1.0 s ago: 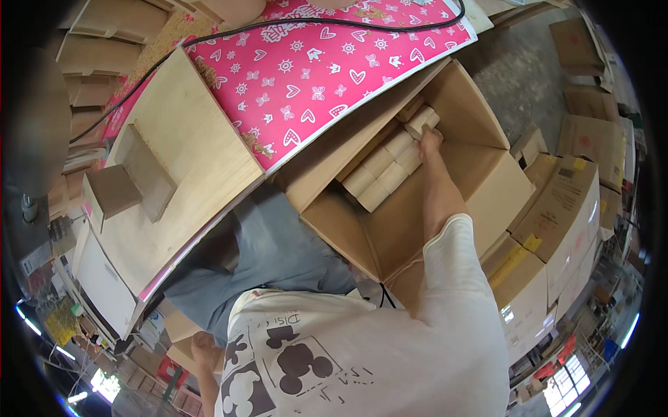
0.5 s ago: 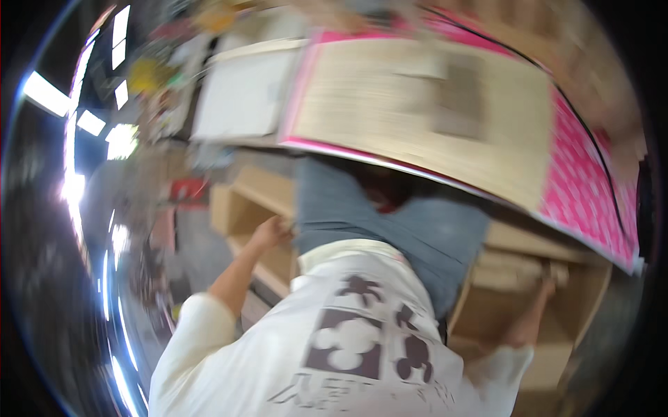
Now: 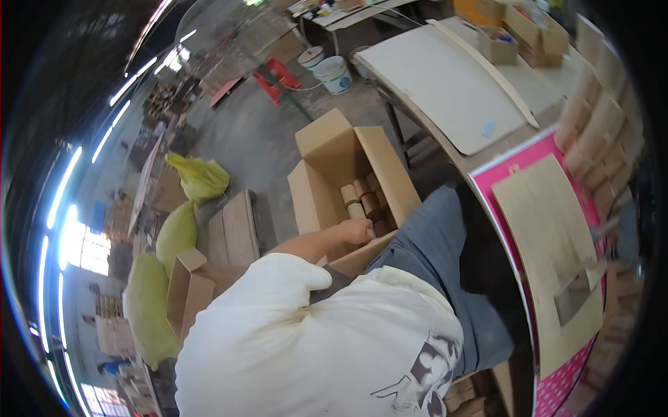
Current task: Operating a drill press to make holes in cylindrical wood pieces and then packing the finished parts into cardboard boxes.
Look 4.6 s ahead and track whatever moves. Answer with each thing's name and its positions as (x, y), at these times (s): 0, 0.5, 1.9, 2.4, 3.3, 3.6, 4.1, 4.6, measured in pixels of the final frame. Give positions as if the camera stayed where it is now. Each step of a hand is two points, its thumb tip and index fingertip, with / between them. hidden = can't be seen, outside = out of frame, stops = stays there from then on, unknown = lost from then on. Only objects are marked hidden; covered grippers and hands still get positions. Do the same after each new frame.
cylindrical wood piece with slot: hidden hidden (372, 252) (376, 228) (462, 218) (500, 250) (516, 248) (536, 251)
left hand: (368, 239)/(368, 228) (371, 248)/(371, 239) (380, 257)/(380, 245) (380, 236)/(371, 214) (436, 235)/(457, 179) (466, 260)/(500, 221) (496, 267)/(503, 228) (513, 265)/(527, 226)
right hand: (512, 376)/(514, 375) (537, 328)/(539, 327) outside (482, 305)/(483, 306) (490, 221)/(480, 204) (517, 261)/(515, 241) (511, 267)/(540, 257) (525, 266)/(556, 266)

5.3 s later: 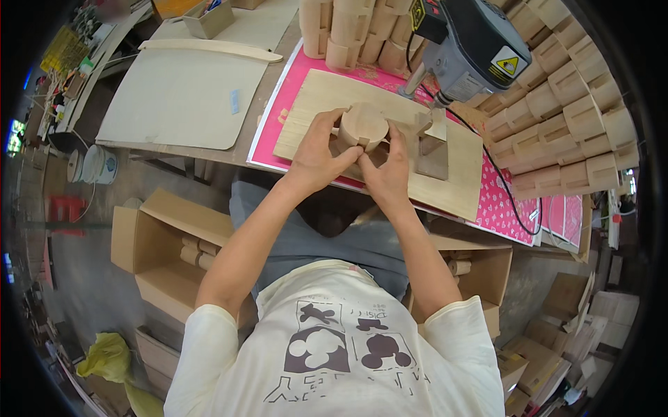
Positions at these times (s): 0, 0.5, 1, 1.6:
cylindrical wood piece with slot: (362, 127) (378, 119) (400, 117) (404, 117)
left hand: (357, 153)/(343, 110) (382, 147)/(364, 96) (399, 142)/(390, 95) (408, 146)/(390, 97)
right hand: (358, 152)/(385, 121) (407, 179)/(418, 160) (410, 180)/(416, 165) (410, 181)/(415, 166)

